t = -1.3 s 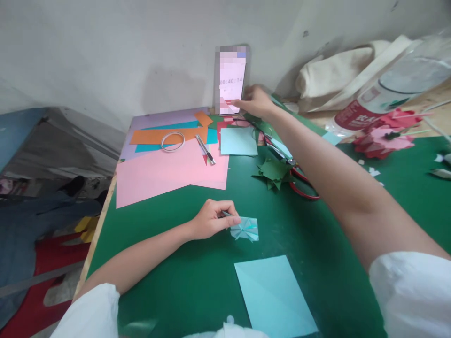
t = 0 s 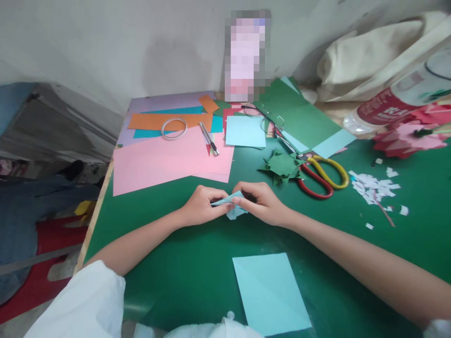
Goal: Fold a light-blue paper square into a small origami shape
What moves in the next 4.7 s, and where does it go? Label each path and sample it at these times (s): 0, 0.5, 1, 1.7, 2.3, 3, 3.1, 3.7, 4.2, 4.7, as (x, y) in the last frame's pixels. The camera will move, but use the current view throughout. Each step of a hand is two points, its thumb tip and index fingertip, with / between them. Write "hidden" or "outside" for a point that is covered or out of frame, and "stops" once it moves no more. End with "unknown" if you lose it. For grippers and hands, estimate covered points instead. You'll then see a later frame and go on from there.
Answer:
folded light-blue origami piece: (235, 206) (236, 199) (236, 194) (237, 196) (235, 202) stops
left hand: (234, 205)/(228, 211) (238, 201)/(233, 205) (228, 190)/(232, 180) (226, 191)/(235, 180) (230, 199)/(232, 187) (231, 199)/(230, 194) (232, 200)/(226, 196) (234, 199)/(228, 194) stops
right hand: (230, 199)/(236, 203) (236, 187)/(240, 184) (240, 183)/(241, 186) (240, 181)/(241, 186) (235, 192)/(236, 195) (234, 194)/(235, 193) (234, 194)/(233, 193) (233, 195)/(233, 192) (234, 195)/(234, 192) (244, 153)/(246, 149)

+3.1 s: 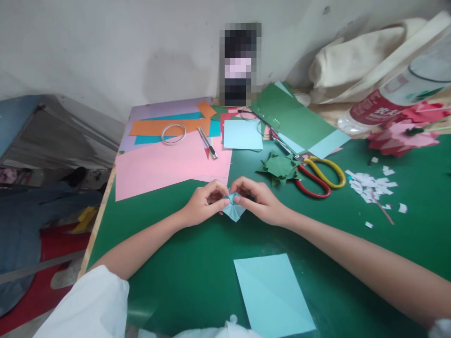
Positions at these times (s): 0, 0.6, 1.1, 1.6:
right hand: (233, 196)/(232, 195) (232, 197)/(232, 194) (233, 197)/(233, 194) (241, 156)/(243, 152)

